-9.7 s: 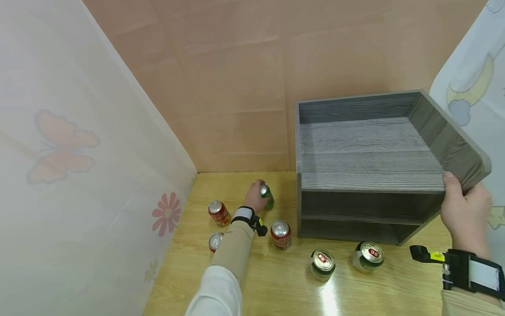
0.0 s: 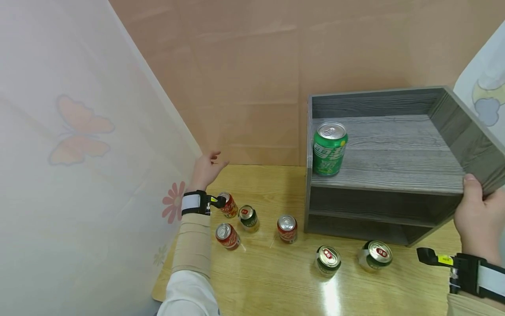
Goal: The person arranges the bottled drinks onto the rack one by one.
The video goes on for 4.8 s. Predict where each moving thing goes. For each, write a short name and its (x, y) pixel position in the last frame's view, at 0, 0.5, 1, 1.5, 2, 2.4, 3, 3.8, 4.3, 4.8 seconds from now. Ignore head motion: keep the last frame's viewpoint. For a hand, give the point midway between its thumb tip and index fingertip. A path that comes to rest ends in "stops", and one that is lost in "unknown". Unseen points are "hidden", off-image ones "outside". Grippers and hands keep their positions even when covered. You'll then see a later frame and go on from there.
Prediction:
red Coca-Cola can: (228, 205) (228, 205) (228, 205) (228, 206) (229, 205) (228, 205) (228, 205) (225, 200) (228, 186) (235, 178)
left hand: (227, 155) (227, 174) (231, 187) (232, 194) (233, 200) (233, 202) (233, 202) (229, 195) (232, 184) (239, 176)
right hand: (494, 170) (492, 173) (492, 171) (489, 172) (483, 176) stops

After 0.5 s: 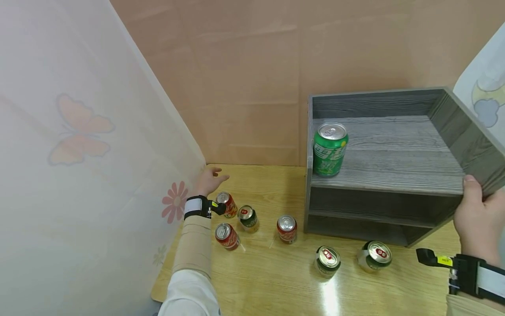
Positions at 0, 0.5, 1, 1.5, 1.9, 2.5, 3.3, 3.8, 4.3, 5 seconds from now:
red Coca-Cola can: (227, 205) (227, 205) (228, 206) (229, 205) (228, 205) (228, 205) (225, 200) (228, 186) (235, 178) (250, 175)
left hand: (227, 174) (231, 187) (232, 194) (232, 200) (232, 202) (233, 202) (228, 195) (232, 183) (239, 176) (256, 175)
right hand: (492, 174) (492, 172) (489, 173) (483, 177) stops

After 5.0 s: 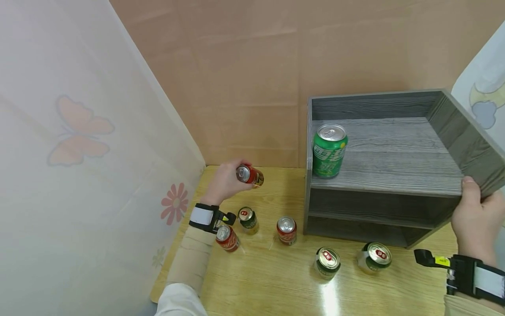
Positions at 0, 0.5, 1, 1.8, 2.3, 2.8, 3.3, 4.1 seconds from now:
red Coca-Cola can: (250, 176) (261, 181) (272, 187) (285, 203) (305, 220) (321, 220) (329, 218) (333, 210)
left hand: (256, 177) (268, 182) (277, 189) (291, 209) (313, 225) (329, 223) (339, 221) (343, 212)

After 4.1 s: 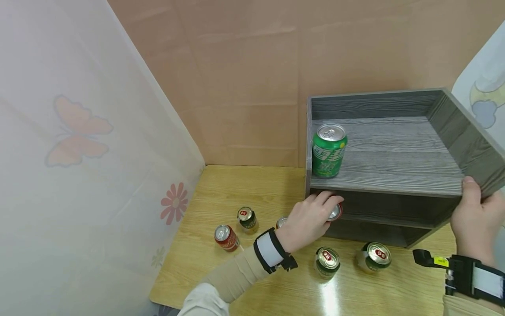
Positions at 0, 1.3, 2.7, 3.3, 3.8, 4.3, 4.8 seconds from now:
red Coca-Cola can: (333, 210) hidden (332, 194) (333, 194) (327, 197) stops
left hand: (342, 212) (341, 199) (345, 198) (347, 197) (348, 199) (344, 214) (328, 208)

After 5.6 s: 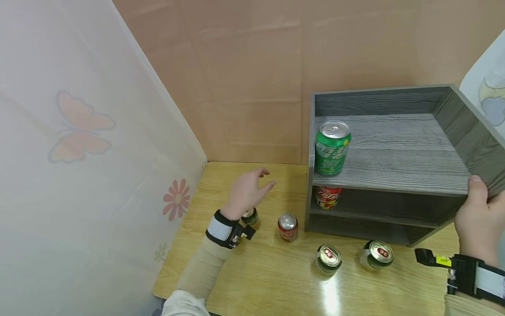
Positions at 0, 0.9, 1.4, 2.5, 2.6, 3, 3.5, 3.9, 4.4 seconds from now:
green and white can with gold lid: (250, 218) (250, 218) (251, 219) (252, 217) (252, 216) (253, 215) (257, 207) (265, 202) (273, 197)
left hand: (276, 179) (261, 202) (261, 211) (257, 216) (257, 216) (258, 213) (262, 206) (271, 200) (278, 198)

